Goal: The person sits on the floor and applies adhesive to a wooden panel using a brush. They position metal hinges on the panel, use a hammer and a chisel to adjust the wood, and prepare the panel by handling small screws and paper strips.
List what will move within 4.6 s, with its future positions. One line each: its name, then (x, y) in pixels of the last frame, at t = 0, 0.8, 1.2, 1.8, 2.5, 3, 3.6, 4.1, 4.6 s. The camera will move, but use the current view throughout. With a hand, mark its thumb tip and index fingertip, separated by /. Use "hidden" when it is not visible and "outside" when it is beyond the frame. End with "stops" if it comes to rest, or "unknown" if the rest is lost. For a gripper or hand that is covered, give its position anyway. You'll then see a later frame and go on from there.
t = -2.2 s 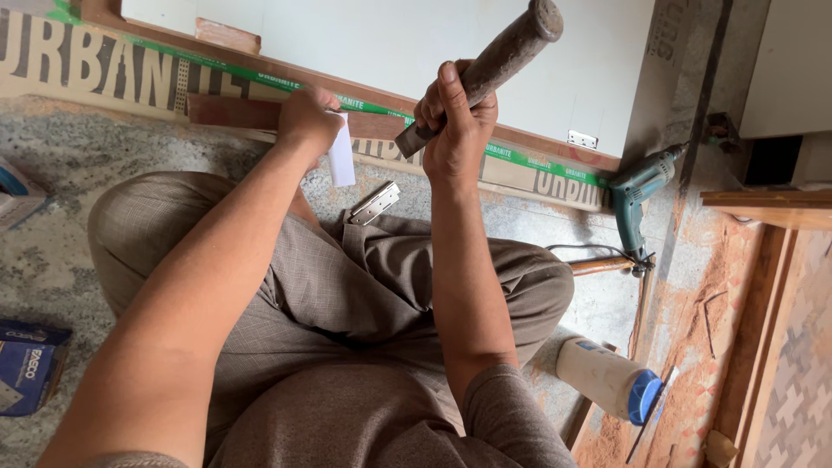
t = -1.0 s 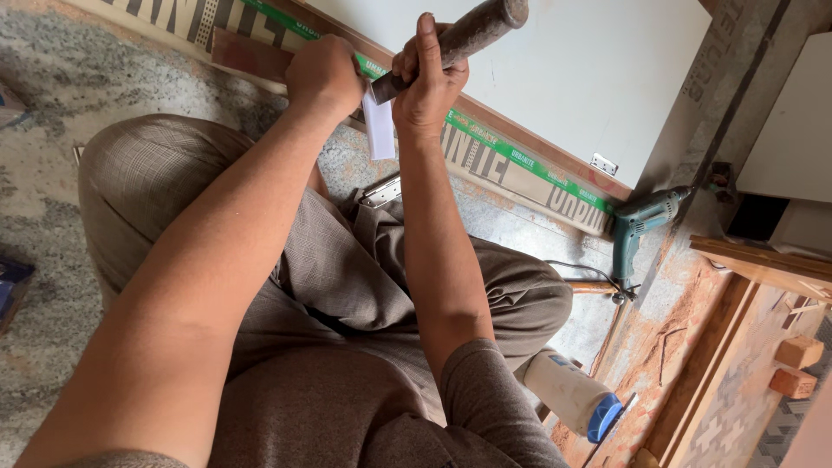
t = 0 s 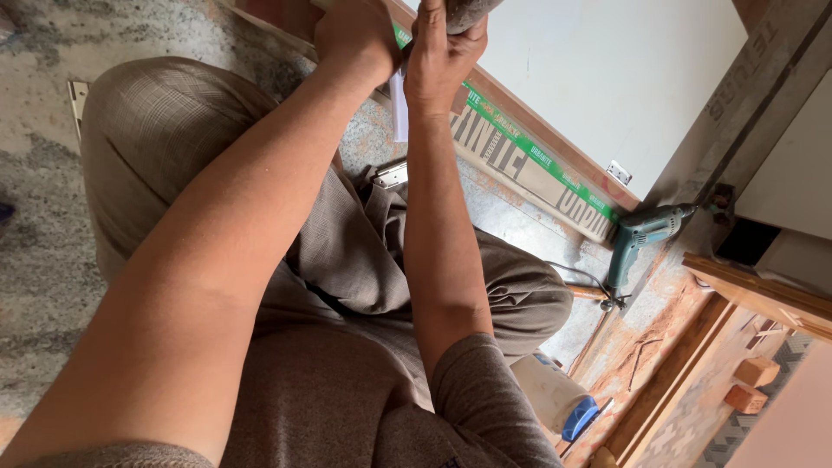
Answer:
chisel with a worn brown handle: (455, 16) (446, 89) (489, 123) (567, 95) outside outside outside outside outside
reddish-brown wooden strip: (302, 21) (356, 53) (387, 24) outside outside outside (505, 3) (500, 9) hidden
folded white paper strip: (399, 107) (408, 83) outside (510, 14) (517, 9) (515, 12) (513, 15) (511, 10) hidden
left hand: (385, 47)/(370, 36) (379, 55)/(379, 54) outside outside outside outside outside outside unknown
right hand: outside/(435, 16) (442, 112)/(462, 85) (474, 131)/(502, 105) (544, 87)/(545, 103) outside outside outside outside outside

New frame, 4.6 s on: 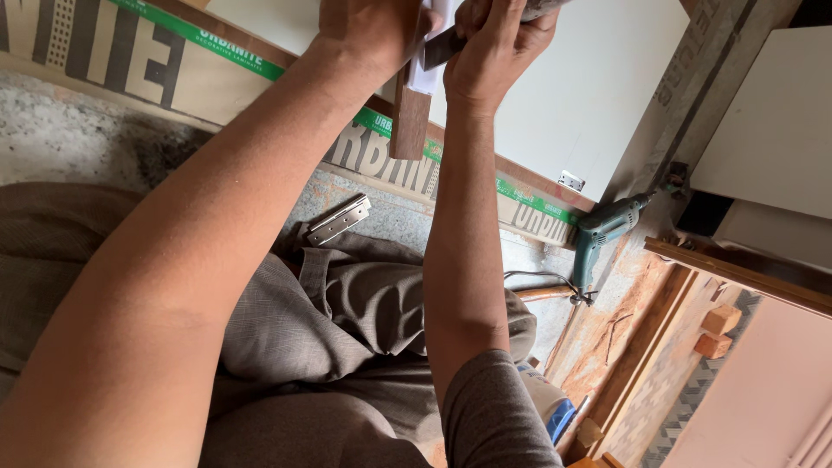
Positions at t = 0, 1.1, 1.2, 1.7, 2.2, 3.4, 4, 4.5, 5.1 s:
chisel with a worn brown handle: (465, 32) (533, 20) (490, 24) (480, 46) (549, 193) (499, 149) (484, 102) (481, 105) (508, 101)
reddish-brown wooden strip: hidden (423, 38) (423, 38) (428, 32) (428, 32) (428, 32) (428, 32) (431, 43) (426, 55)
folded white paper strip: hidden (426, 46) (422, 54) (425, 21) (370, 118) (445, 123) (444, 96) (415, 94) (412, 97)
narrow white paper offcut: hidden hidden hidden (443, 52) (491, 210) (429, 241) stops
right hand: outside/(503, 11) (493, 16)/(505, 6) (450, 23)/(470, 20) (450, 55)/(462, 63) (525, 218)/(537, 206) (470, 138)/(465, 143) (453, 103)/(452, 112) (452, 104)/(449, 110) (484, 97)/(483, 109)

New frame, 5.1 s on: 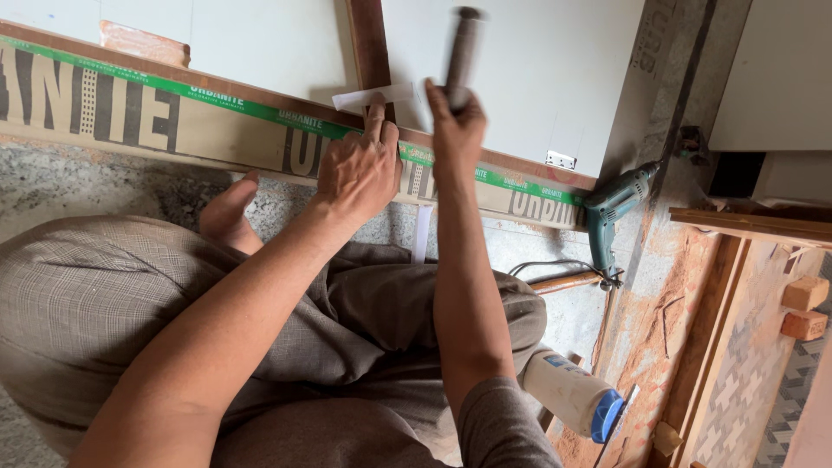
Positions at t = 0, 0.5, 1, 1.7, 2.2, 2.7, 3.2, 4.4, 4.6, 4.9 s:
chisel with a worn brown handle: (458, 81) (464, 59) (453, 53) (451, 48) (460, 58) (464, 75) (446, 80) stops
folded white paper strip: (372, 96) (368, 95) (365, 90) (364, 93) (375, 83) (379, 80) (367, 76) (224, 125) (154, 82) (160, 52)
left hand: (386, 145)/(377, 123) (375, 136)/(378, 103) (379, 126)/(387, 95) (363, 134)/(375, 95) (370, 116)/(383, 89) (369, 92)/(369, 80) (369, 89)/(358, 86) (207, 115)/(210, 121) (142, 69)/(150, 73) (137, 34)/(155, 36)
right hand: (434, 82)/(438, 93) (436, 36)/(444, 58) (424, 32)/(430, 54) (426, 26)/(427, 49) (439, 42)/(441, 58) (452, 97)/(467, 80) (427, 81)/(467, 34) (247, 164)/(252, 162) (208, 124)/(209, 124) (186, 66)/(194, 78)

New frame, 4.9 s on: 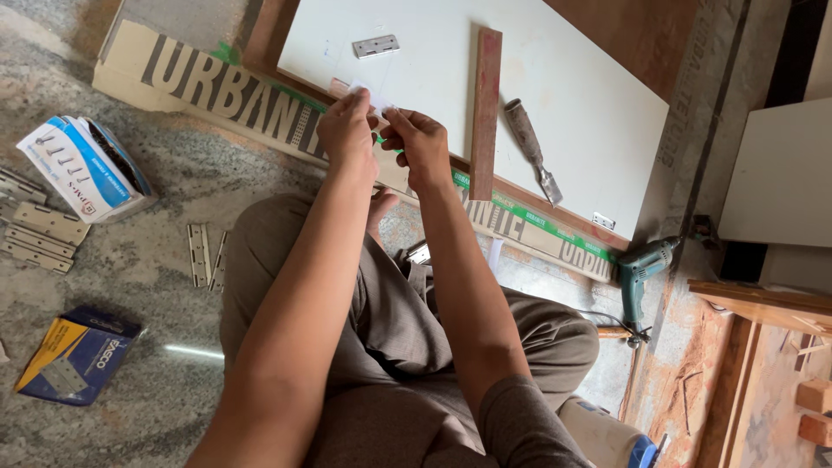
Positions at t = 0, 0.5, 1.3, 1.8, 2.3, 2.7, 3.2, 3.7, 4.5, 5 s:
folded white paper strip: (372, 103) (354, 94) (354, 96) (354, 96) (354, 94) (353, 96) (356, 90) (352, 97) hidden hidden
steel butt hinge: (374, 47) (374, 47) (374, 47) (374, 47) (374, 47) (374, 47) (374, 47) (374, 47) (388, 62) (381, 105)
left hand: (362, 91)/(367, 94) (343, 86)/(343, 90) (339, 91)/(341, 102) (333, 86)/(340, 98) (333, 87)/(340, 100) (332, 85)/(342, 97) (332, 82)/(344, 92) (295, 101)/(330, 102) (384, 72)/(380, 76) (378, 93)/(368, 90)
right hand: (390, 113)/(387, 120) (369, 104)/(375, 114) (370, 109)/(381, 112) (366, 130)/(367, 105) (368, 129)/(371, 104) (367, 127)/(370, 107) (390, 75)/(396, 52) (390, 53)/(388, 40) (399, 82)/(389, 76) (392, 104)/(391, 85)

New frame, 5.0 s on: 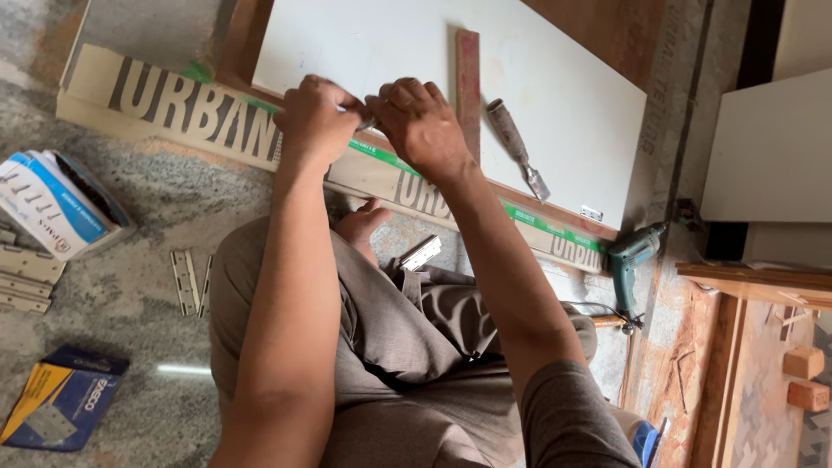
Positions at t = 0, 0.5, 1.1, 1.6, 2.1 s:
steel butt hinge: (364, 117) (328, 101) stops
left hand: (360, 104)/(348, 101) (239, 76)/(255, 71) (227, 60)/(250, 62) (229, 60)/(246, 66) (247, 16)/(248, 32)
right hand: (375, 115)/(372, 95) (340, 123)/(343, 95) (330, 118)/(335, 92) (331, 113)/(333, 97) (327, 112)/(332, 101)

